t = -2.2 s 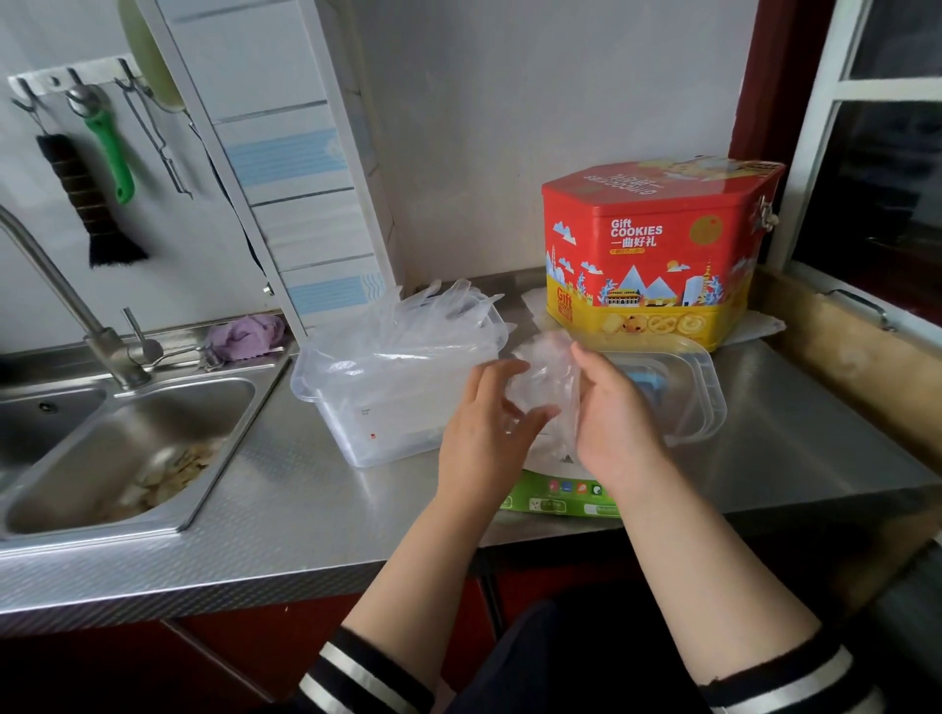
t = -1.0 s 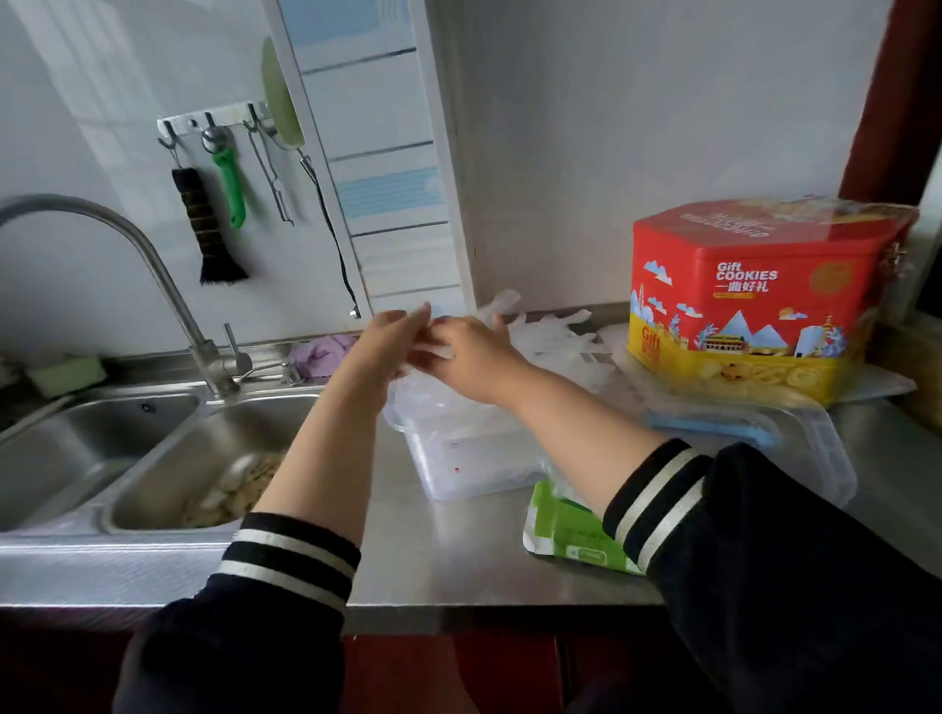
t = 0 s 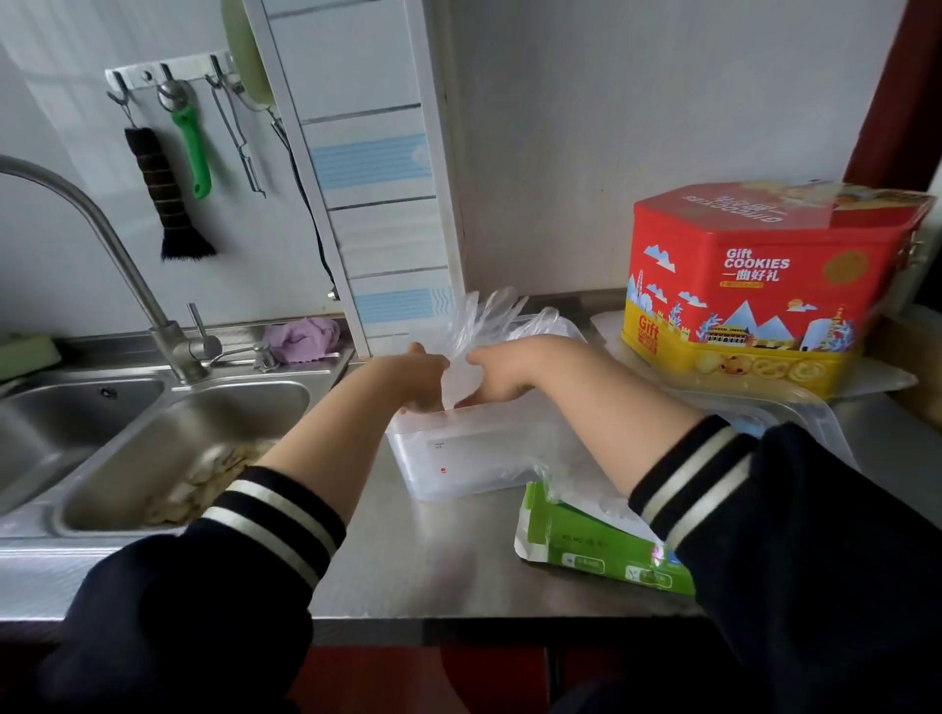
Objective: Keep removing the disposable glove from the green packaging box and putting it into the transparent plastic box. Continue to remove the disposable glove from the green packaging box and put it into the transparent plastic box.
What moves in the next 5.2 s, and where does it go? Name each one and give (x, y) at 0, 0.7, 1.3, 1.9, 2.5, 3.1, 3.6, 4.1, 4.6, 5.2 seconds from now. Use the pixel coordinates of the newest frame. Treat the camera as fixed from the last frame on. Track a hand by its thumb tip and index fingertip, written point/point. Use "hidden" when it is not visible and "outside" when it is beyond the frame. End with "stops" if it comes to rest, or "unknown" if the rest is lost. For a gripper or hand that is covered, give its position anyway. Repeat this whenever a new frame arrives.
clear disposable glove: (464, 361) (479, 384) hidden hidden hidden hidden hidden hidden hidden hidden
clear disposable glove: (581, 474) (581, 474) (557, 477) (621, 437) (610, 535) (616, 514) (480, 362) (481, 370) (492, 377) hidden
green glove packaging box: (606, 537) (606, 537) (635, 548) (642, 556) (661, 557) stops
left hand: (441, 406)/(442, 363) (424, 385)/(443, 362) (524, 484)/(530, 486) (548, 484)/(545, 460) (590, 427)/(586, 377) (609, 416)/(640, 424) (450, 319)/(444, 315) (458, 377)/(411, 369) (651, 502)/(621, 455) (668, 556)/(609, 455)
right hand: (457, 406)/(470, 361) (495, 342)/(504, 336) (554, 486)/(570, 470) (644, 421)/(644, 393) (683, 428)/(648, 456) (636, 476)/(651, 400) (709, 431)/(725, 399) (661, 451)/(670, 436) (608, 499)/(610, 497) (640, 471)/(650, 471)

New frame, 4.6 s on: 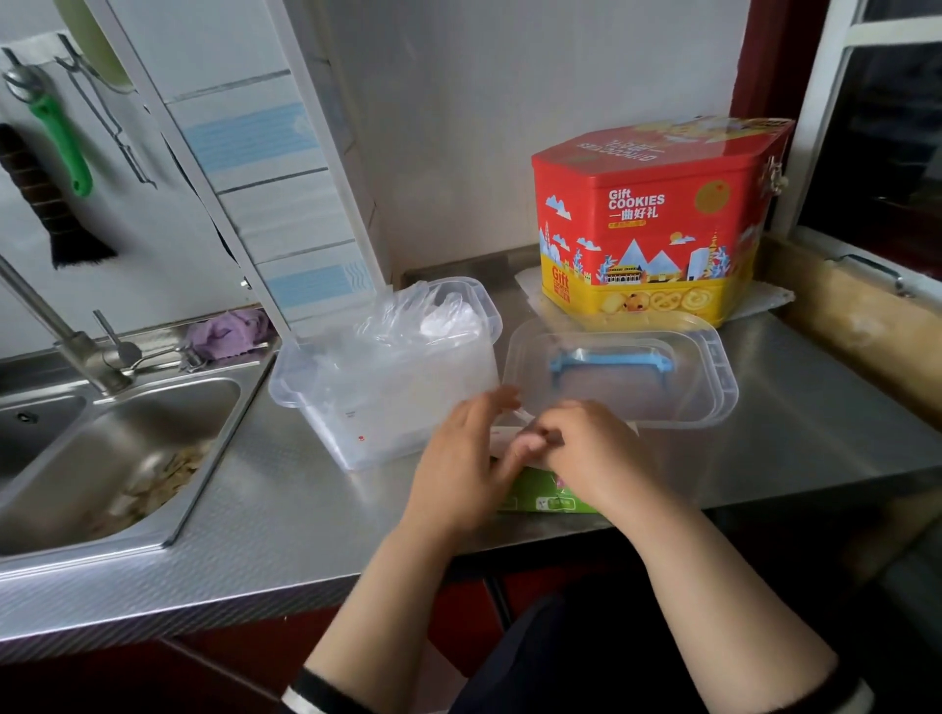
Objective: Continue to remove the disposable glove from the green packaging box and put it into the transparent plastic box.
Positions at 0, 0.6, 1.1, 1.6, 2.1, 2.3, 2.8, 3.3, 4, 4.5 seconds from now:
clear disposable glove: hidden (541, 444) (569, 384) (575, 322) (541, 297) (488, 250) (378, 328) (379, 341) (386, 327) (386, 327)
green glove packaging box: (548, 483) (556, 485) (569, 480) (578, 488) (528, 482) (528, 482) (528, 482) (528, 482) (528, 482) (558, 493)
left hand: (541, 435)/(520, 399) (566, 482)/(515, 401) (564, 480)/(520, 417) (542, 453)/(525, 410) (474, 293)/(498, 293) (391, 233)/(408, 230) (336, 301)/(320, 280) (352, 391)/(363, 377) (408, 385)/(401, 372) (549, 477)/(520, 416)
right hand: (515, 441)/(518, 439) (536, 411)/(545, 409) (590, 336)/(582, 329) (602, 293)/(599, 285) (474, 383)/(480, 328) (414, 391)/(427, 298) (351, 362)/(390, 335) (379, 356)/(400, 346) (491, 431)/(506, 430) (514, 445)/(526, 453)

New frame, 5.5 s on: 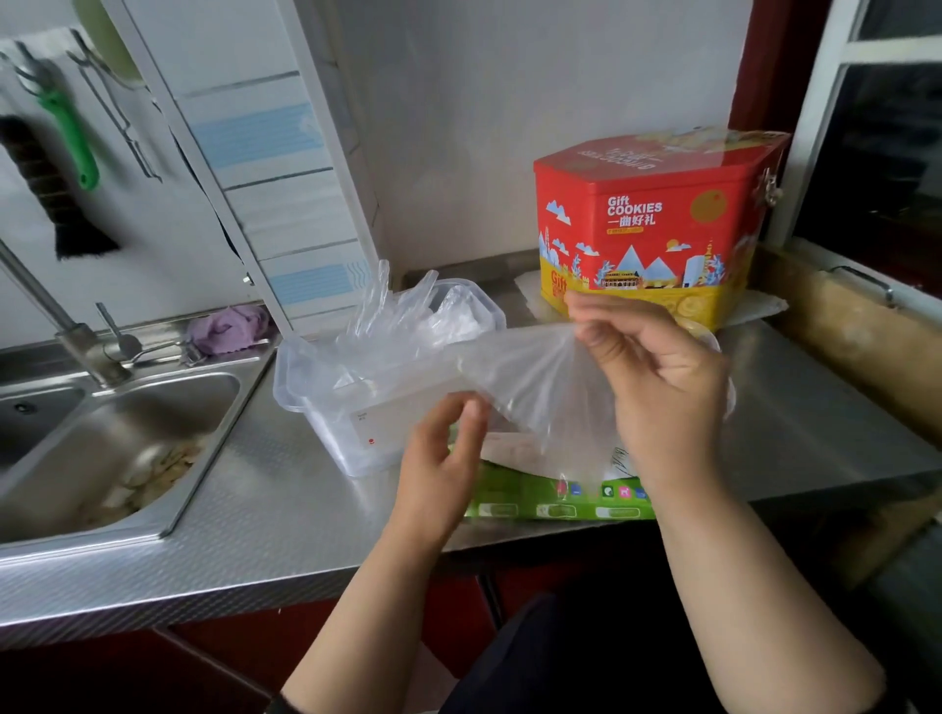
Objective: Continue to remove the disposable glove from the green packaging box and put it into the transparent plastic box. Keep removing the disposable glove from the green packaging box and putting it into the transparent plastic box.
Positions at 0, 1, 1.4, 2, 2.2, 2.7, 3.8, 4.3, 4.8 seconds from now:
clear disposable glove: (530, 380) (585, 321) (548, 271) (364, 284) (371, 311) (409, 325) hidden hidden hidden
clear disposable glove: hidden (513, 404) (513, 404) (513, 404) (513, 404) (492, 405) (553, 362) (519, 291) (345, 322)
left hand: (486, 392)/(499, 416) (505, 382)/(488, 357) (452, 248)/(510, 298) (340, 275)/(323, 254) (332, 320)/(327, 286) (351, 340)/(363, 343) (443, 241)/(439, 249) (491, 208)/(481, 225) (311, 314)/(298, 295)
right hand: (579, 323)/(582, 297) (652, 254)/(639, 310) (614, 202)/(594, 209) (341, 328)/(354, 294) (338, 328)/(376, 345) (469, 409)/(526, 405) (536, 285)/(564, 321) (592, 132)/(602, 153) (372, 334)/(399, 307)

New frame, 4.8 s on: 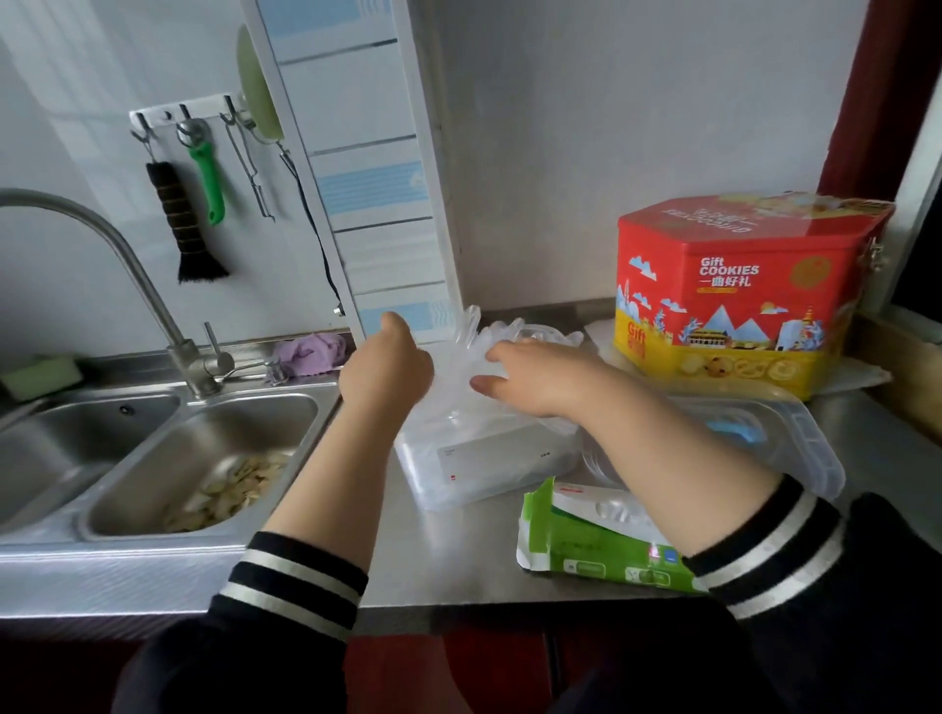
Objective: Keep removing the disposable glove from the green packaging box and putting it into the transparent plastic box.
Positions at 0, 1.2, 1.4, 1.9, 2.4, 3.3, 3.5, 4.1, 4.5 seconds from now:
clear disposable glove: (459, 368) (495, 388) (495, 388) hidden hidden hidden hidden hidden hidden
clear disposable glove: hidden hidden hidden (620, 507) (685, 365) (457, 370) (457, 374) (482, 372) hidden
green glove packaging box: (606, 539) (606, 539) (606, 539) (637, 549) (663, 540) (625, 534) (625, 534) (625, 534) (658, 551)
left hand: (409, 353)/(397, 335) (502, 336)/(505, 330) (587, 454)/(582, 432) (643, 544)/(609, 488) (639, 525)/(604, 472) (416, 375)/(430, 331) (424, 400)/(442, 387) (427, 382)/(442, 373) (626, 491)/(618, 458)
right hand: (468, 378)/(489, 353) (530, 331)/(545, 352) (582, 510)/(604, 506) (616, 467)/(632, 491) (750, 322)/(717, 323) (448, 398)/(437, 390) (443, 419)/(448, 405) (589, 331)/(577, 344) (606, 500)/(615, 501)

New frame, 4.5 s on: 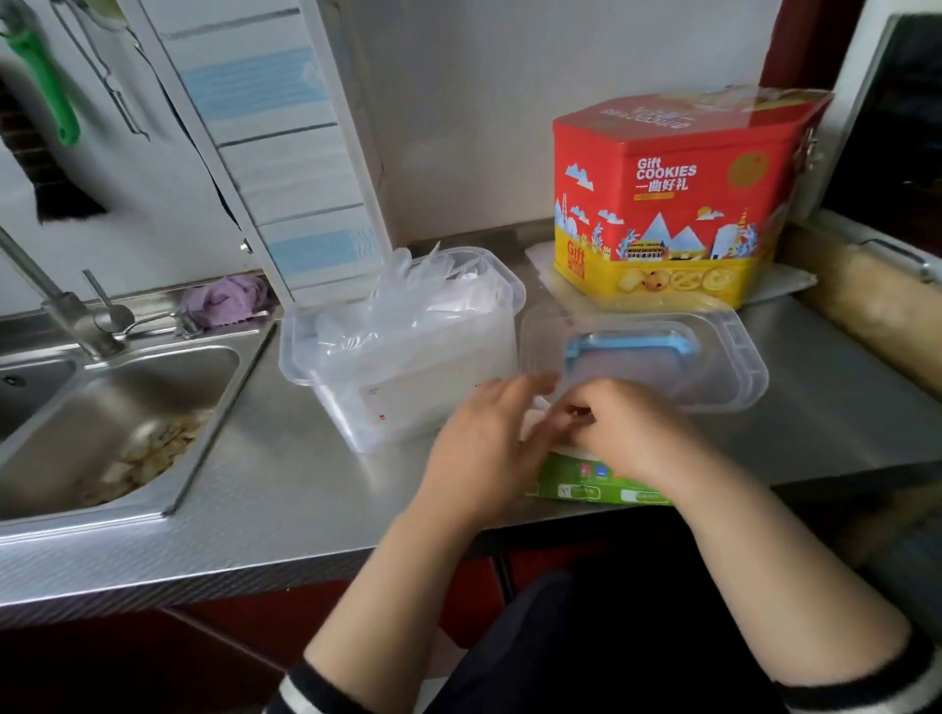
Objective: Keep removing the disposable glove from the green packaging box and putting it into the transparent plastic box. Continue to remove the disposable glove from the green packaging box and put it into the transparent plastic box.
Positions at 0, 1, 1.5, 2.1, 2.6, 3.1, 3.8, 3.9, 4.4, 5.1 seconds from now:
clear disposable glove: hidden (615, 288) (494, 279) (390, 294) (389, 298) (405, 296) hidden hidden hidden hidden
clear disposable glove: hidden hidden hidden hidden hidden hidden (554, 426) (561, 426) (620, 259) (389, 162)
green glove packaging box: (589, 471) (566, 458) (566, 458) (566, 458) (566, 458) (566, 458) (580, 468) (585, 468) (598, 459) (546, 455)
left hand: (559, 414)/(552, 382) (506, 375)/(521, 374) (471, 244)/(479, 265) (329, 303)/(352, 281) (344, 341)/(344, 325) (335, 311)/(321, 313) (575, 456)/(540, 396) (576, 456)/(539, 394) (573, 452)/(541, 414) (374, 179)/(386, 179)
right hand: (543, 425)/(551, 425) (688, 247)/(657, 267) (528, 292)/(516, 286) (368, 304)/(402, 328) (430, 260)/(455, 284) (508, 334)/(523, 352) (548, 410)/(561, 427) (556, 400)/(563, 420) (710, 198)/(646, 225) (393, 261)/(395, 191)

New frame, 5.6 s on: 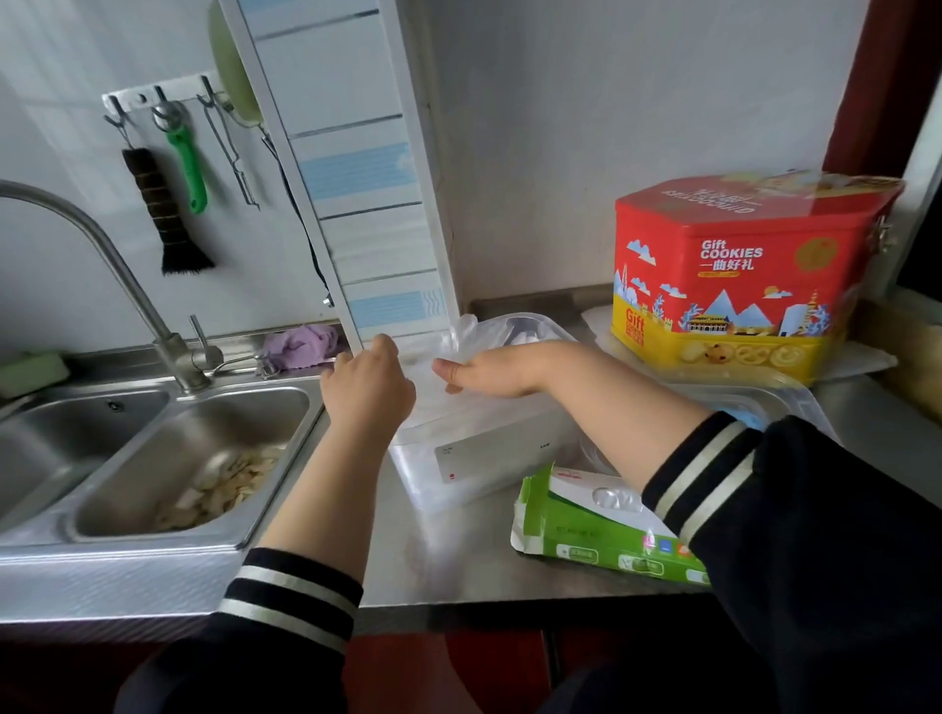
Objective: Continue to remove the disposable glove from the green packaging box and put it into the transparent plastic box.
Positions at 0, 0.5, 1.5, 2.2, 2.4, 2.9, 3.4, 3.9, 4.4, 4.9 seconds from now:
clear disposable glove: (434, 368) (458, 357) (476, 373) hidden hidden hidden hidden hidden hidden hidden
clear disposable glove: hidden hidden hidden (690, 384) (697, 394) (585, 379) (472, 325) (449, 364) (469, 363) (469, 363)
green glove packaging box: (606, 527) (606, 527) (646, 545) (671, 538) (607, 528) stops
left hand: (392, 378)/(388, 354) (440, 381)/(455, 381) (650, 532)/(609, 462) (648, 536)/(609, 476) (593, 478)/(594, 468) (592, 349)/(607, 377) (431, 305)/(415, 279) (403, 380)/(407, 362) (423, 322)/(399, 354) (618, 459)/(603, 436)
right hand: (431, 361)/(450, 386) (470, 312)/(464, 311) (605, 491)/(611, 500) (766, 320)/(748, 327) (799, 346)/(767, 332) (632, 445)/(619, 414) (495, 368)/(474, 338) (480, 388)/(493, 377) (595, 367)/(590, 370) (591, 489)/(595, 489)

